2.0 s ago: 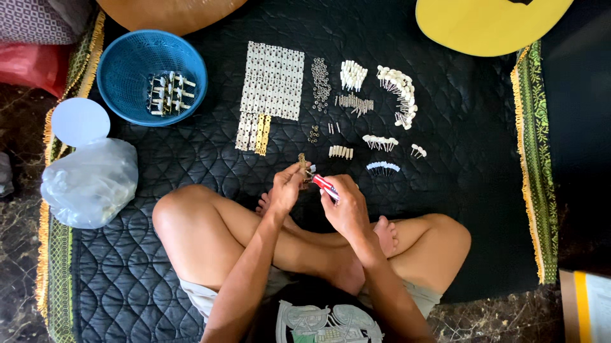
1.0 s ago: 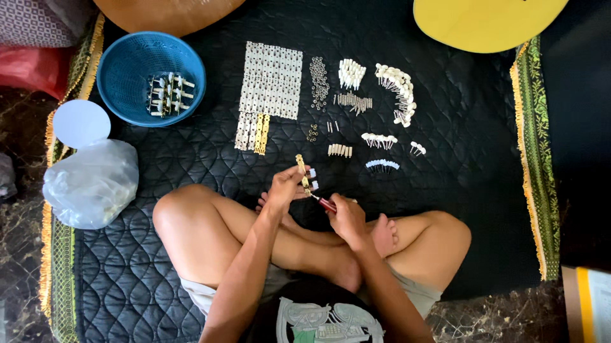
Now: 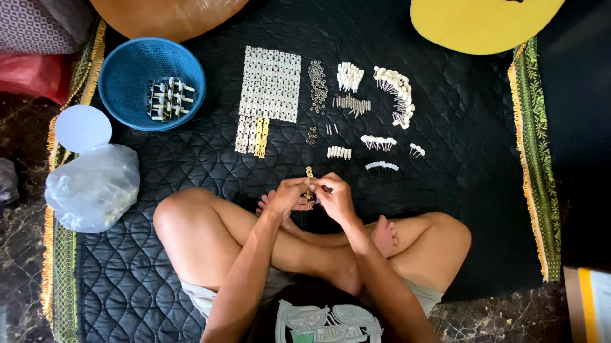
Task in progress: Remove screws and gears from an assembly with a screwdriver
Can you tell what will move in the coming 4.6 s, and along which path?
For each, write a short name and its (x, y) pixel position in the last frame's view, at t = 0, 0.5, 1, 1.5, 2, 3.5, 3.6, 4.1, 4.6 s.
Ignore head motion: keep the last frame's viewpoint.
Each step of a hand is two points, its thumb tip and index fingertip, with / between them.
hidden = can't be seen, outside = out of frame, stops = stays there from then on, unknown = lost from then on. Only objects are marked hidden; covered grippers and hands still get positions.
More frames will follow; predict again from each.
gold guitar tuner assembly: (310, 185) (298, 179) (293, 174) (300, 171) (304, 174) (303, 179) (303, 181) (309, 188) (304, 184)
tuning peg with pale blue knob: (307, 176) (306, 177) (299, 171) (308, 173) (311, 176) (311, 177) (312, 178) (319, 181) (335, 176)
left hand: (314, 180)/(314, 178) (299, 174)/(303, 171) (290, 167)/(296, 165) (299, 167)/(305, 166) (302, 168)/(310, 169) (309, 183)/(309, 172) (309, 186)/(311, 175) (316, 192)/(316, 183) (311, 193)/(307, 177)
right hand: (310, 188)/(310, 182) (316, 167)/(314, 165) (305, 146)/(305, 146) (304, 166)/(299, 169) (314, 170)/(310, 168) (311, 178)/(309, 173) (311, 179)/(309, 175) (319, 180)/(317, 176) (338, 171)/(335, 166)

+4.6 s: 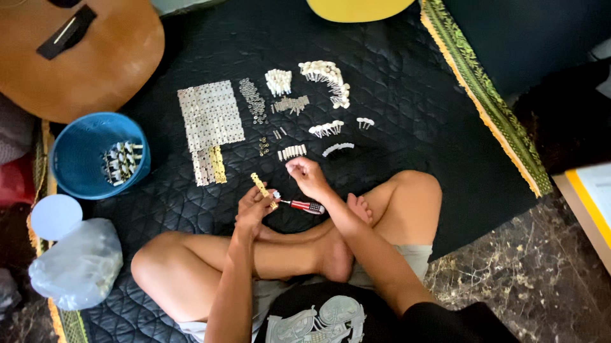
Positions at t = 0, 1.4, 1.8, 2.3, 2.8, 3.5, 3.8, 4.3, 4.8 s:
gold guitar tuner assembly: (264, 191) (263, 181) (258, 182) (254, 183) (254, 180) stops
red flag-pattern screwdriver: (304, 206) (304, 206) (304, 206) (304, 206) (302, 208) (298, 190) (289, 193) (282, 199) (282, 199)
tuning peg with pale blue knob: (289, 172) (365, 143) (355, 148) stops
left hand: (273, 197)/(266, 184) (276, 194)/(272, 182) (271, 196)/(266, 184) (267, 196)/(262, 184) (270, 194)/(265, 183) stops
right hand: (290, 168)/(286, 164) (363, 144)/(365, 140) (355, 149)/(355, 145) (352, 154)/(352, 152) (309, 204)/(307, 195) (292, 199)/(294, 197) (277, 206)/(281, 190) (271, 208)/(273, 197) (270, 207)/(271, 196)

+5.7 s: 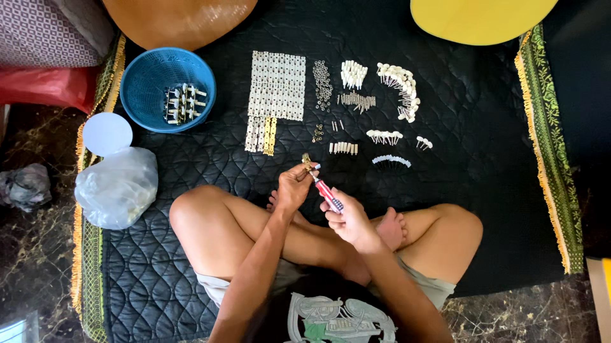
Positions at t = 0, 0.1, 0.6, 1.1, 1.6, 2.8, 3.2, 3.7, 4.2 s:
left hand: (318, 173)/(316, 163) (316, 172)/(316, 163) (312, 176)/(316, 164) (313, 178)/(316, 171) (314, 179)/(318, 175) stops
right hand: (332, 189)/(321, 196) (334, 186)/(324, 199) (322, 198)/(321, 185) (326, 187)/(328, 170) (324, 184)/(336, 182) (323, 188)/(331, 179) (319, 190)/(329, 176) (324, 183)/(334, 186) (329, 183)/(339, 187)

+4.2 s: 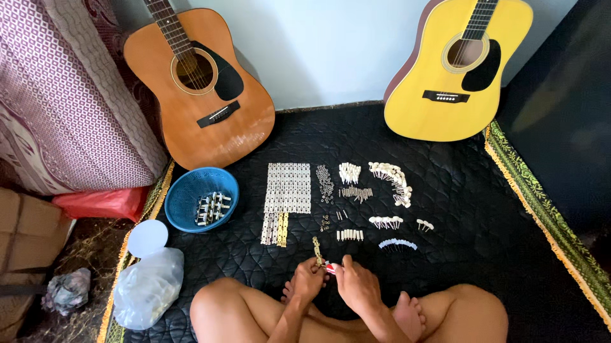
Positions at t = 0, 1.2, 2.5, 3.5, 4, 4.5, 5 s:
gold guitar tuner assembly: (318, 253) (318, 255) (319, 254) (321, 255) (317, 253) (302, 253) (315, 252)
left hand: (321, 269)/(327, 264) (322, 270)/(327, 265) (325, 267)/(329, 264) (323, 268)/(331, 266) (320, 261)/(327, 263) (305, 256)/(310, 254) (317, 257)/(322, 254)
right hand: (335, 267)/(345, 270) (334, 268)/(344, 268) (341, 275)/(336, 264) (339, 273)/(336, 271) (342, 276)/(336, 273) (350, 274)/(352, 269) (338, 273)/(339, 270)

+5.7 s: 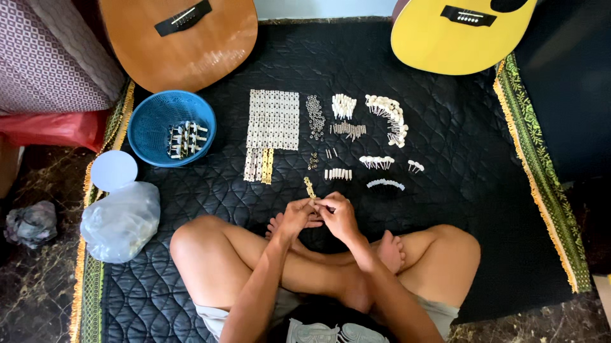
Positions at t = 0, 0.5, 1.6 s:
right hand: (317, 207)/(313, 202) (322, 210)/(321, 210) (318, 171)/(318, 172)

